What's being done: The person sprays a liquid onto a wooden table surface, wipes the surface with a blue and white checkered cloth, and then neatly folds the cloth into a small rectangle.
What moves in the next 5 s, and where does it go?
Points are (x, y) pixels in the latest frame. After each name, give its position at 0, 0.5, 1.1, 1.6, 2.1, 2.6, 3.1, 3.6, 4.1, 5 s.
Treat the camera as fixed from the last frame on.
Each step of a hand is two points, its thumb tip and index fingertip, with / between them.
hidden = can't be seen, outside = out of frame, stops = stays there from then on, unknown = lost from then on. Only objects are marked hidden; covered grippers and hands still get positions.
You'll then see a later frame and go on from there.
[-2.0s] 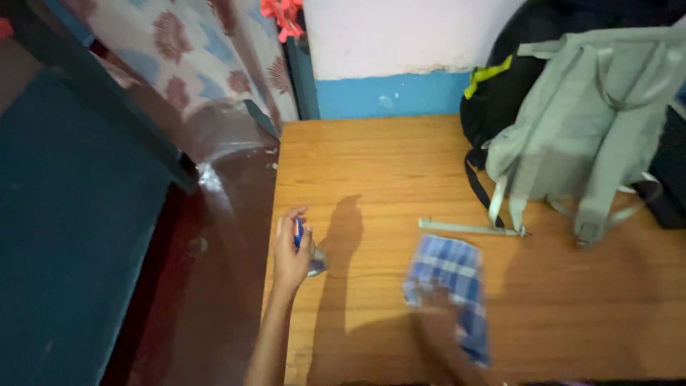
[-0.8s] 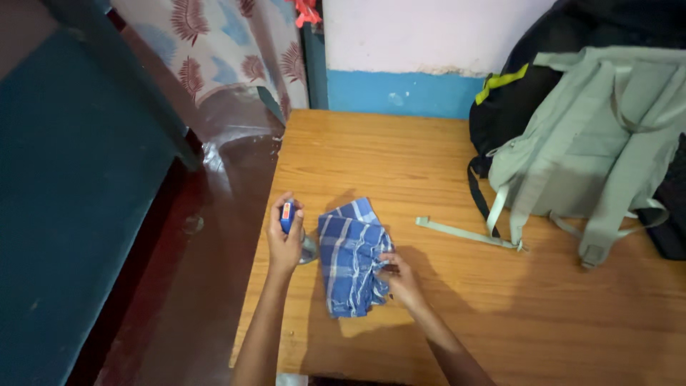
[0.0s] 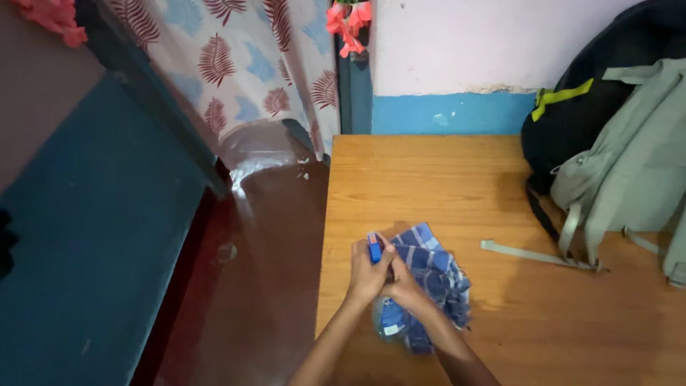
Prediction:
clear spray bottle with blue nozzle: (383, 287) (377, 280) (368, 278) (366, 277) (365, 274) (363, 276) (362, 278) (365, 280) (387, 282) (382, 288)
left hand: (391, 248)/(378, 245) (360, 257)/(362, 239) (374, 254)/(368, 228) (385, 260)/(374, 239) (383, 258)/(369, 240) (378, 257)/(365, 244) (377, 257)/(362, 251) (373, 256)/(359, 252) (409, 264)/(394, 249) (406, 271)/(389, 251)
right hand: (376, 285)/(379, 241) (366, 251)/(376, 246) (363, 246)/(373, 238) (371, 245)/(379, 243) (375, 245)/(375, 248) (366, 249)/(367, 249) (366, 248)/(364, 252) (370, 247)/(367, 253) (389, 256)/(399, 254) (389, 258)/(394, 258)

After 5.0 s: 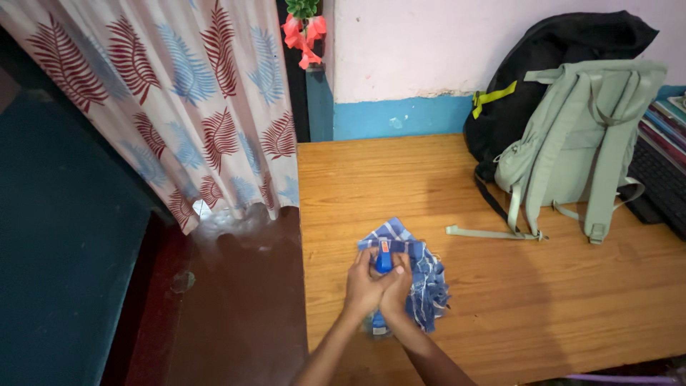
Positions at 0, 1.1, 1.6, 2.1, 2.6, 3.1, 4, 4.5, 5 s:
clear spray bottle with blue nozzle: (382, 287) (328, 270) (324, 276) (329, 269) stops
blue and white checkered cloth: (414, 277) (409, 262) (436, 252) (462, 245) (440, 254) (408, 230) (386, 153) (414, 212) (378, 156)
left hand: (401, 268)/(382, 252) (342, 262)/(319, 247) (338, 277)/(307, 265) (428, 246)/(410, 241) (415, 243)/(406, 247) (355, 216)/(341, 215) (351, 202)/(327, 202) (352, 200)/(328, 198) (351, 197)/(327, 194)
right hand: (380, 259)/(384, 259) (397, 284)/(395, 260) (435, 250)/(421, 252) (446, 250)/(428, 239) (421, 265)/(414, 253) (394, 270)/(387, 265) (373, 174)/(366, 159) (404, 247)/(387, 229) (366, 176)/(355, 162)

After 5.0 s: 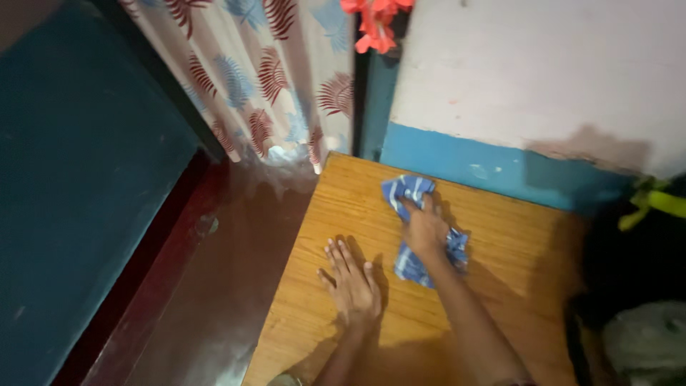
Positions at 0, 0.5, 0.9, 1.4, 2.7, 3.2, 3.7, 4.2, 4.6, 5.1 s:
clear spray bottle with blue nozzle: (283, 382) (283, 382) (283, 382) (283, 382) (283, 382) (283, 382) (283, 382) (283, 382) outside (267, 368)
blue and white checkered cloth: (423, 229) (335, 218) (364, 199) (453, 221) (516, 253) (418, 348) outside outside outside (359, 369)
left hand: (368, 261)/(338, 242) (377, 281)/(339, 257) (379, 270)/(335, 251) (377, 264)/(340, 243) (385, 254)/(345, 230) (360, 237)/(336, 223) outside outside outside/(266, 374) (284, 360)/(268, 328)
right hand: (408, 224)/(400, 198) (318, 230)/(298, 218) (352, 185)/(348, 170) (443, 203)/(439, 190) (505, 237)/(513, 218) (407, 341)/(399, 312) outside/(420, 365) outside (395, 381)/(391, 359) (338, 367)/(327, 337)

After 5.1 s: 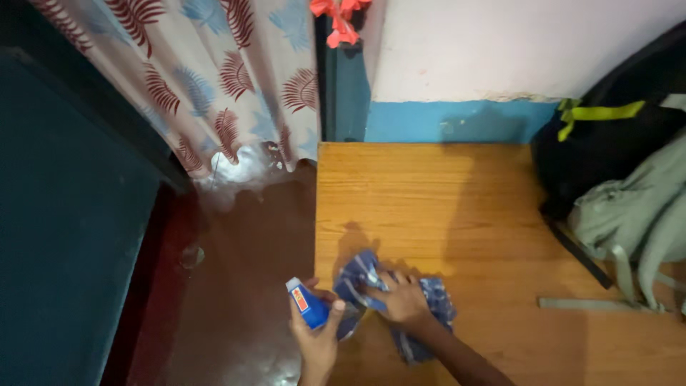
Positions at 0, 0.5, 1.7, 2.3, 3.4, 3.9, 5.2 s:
clear spray bottle with blue nozzle: (325, 315) (304, 275) (291, 334) outside (323, 222) (329, 217) (334, 201)
blue and white checkered cloth: (394, 303) (353, 203) (362, 286) (408, 367) (360, 231) (358, 208) (481, 224)
left hand: (340, 299)/(317, 281) (322, 263)/(301, 246) (311, 317)/(282, 285) outside/(358, 355) (341, 206)/(332, 195) (343, 201)/(336, 189) (346, 191)/(341, 178)
right hand: (377, 309)/(360, 288) (348, 205)/(323, 182) (340, 286)/(327, 258) (371, 372)/(364, 332) (348, 228)/(342, 208) (343, 211)/(337, 183) (466, 216)/(469, 189)

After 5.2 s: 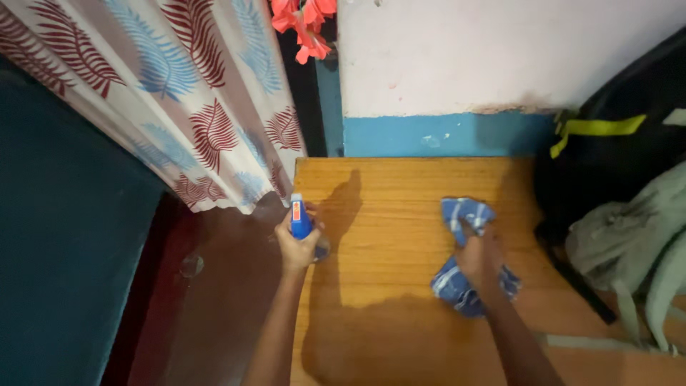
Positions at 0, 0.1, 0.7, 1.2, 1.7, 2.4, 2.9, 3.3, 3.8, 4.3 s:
clear spray bottle with blue nozzle: (308, 235) (311, 235) (308, 253) (319, 287) (328, 285) (331, 253) (319, 245) (317, 236) (308, 240) (315, 236)
blue and white checkered cloth: (473, 257) (456, 270) (432, 336) (451, 361) (385, 257) (333, 194) (430, 217) (451, 253) (436, 314) (415, 369)
left hand: (320, 224)/(315, 211) (325, 222)/(319, 211) (327, 245)/(318, 237) (337, 302)/(318, 281) (336, 301)/(317, 275) (340, 269)/(325, 242) (333, 266)/(321, 247) (336, 258)/(323, 241) (335, 260)/(320, 243) (341, 262)/(326, 240)
right hand: (457, 248)/(461, 218) (439, 263)/(440, 229) (417, 322)/(416, 290) (437, 358)/(441, 317) (366, 249)/(361, 224) (316, 197)/(305, 173) (419, 207)/(423, 188) (433, 254)/(437, 221) (424, 312)/(414, 283) (397, 355)/(391, 323)

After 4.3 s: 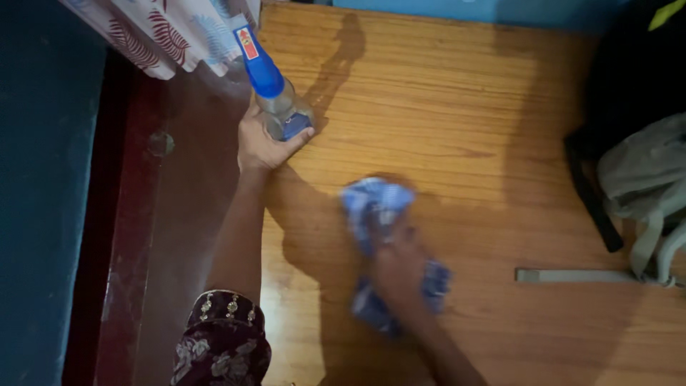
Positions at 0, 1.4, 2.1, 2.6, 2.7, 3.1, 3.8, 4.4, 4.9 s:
clear spray bottle with blue nozzle: (275, 95) (175, 208) (237, 142) (234, 159) (230, 177) (236, 202) (255, 258) (291, 330) (286, 267)
blue and white checkered cloth: (392, 255) (325, 300) (333, 180) (325, 132) (331, 163) (342, 253) (339, 301) (490, 332) (379, 305)
left hand: (311, 133)/(291, 103) (236, 268)/(206, 227) (271, 197)/(250, 157) (265, 203)/(247, 170) (260, 221)/(242, 188) (265, 260)/(238, 214) (292, 315)/(273, 272) (339, 377)/(317, 335) (321, 303)/(303, 275)
right hand: (373, 241)/(370, 208) (301, 308)/(277, 286) (300, 181)/(295, 141) (290, 131)/(282, 95) (306, 171)/(290, 131) (314, 256)/(295, 228) (310, 295)/(293, 269) (462, 312)/(475, 280) (356, 306)/(337, 273)

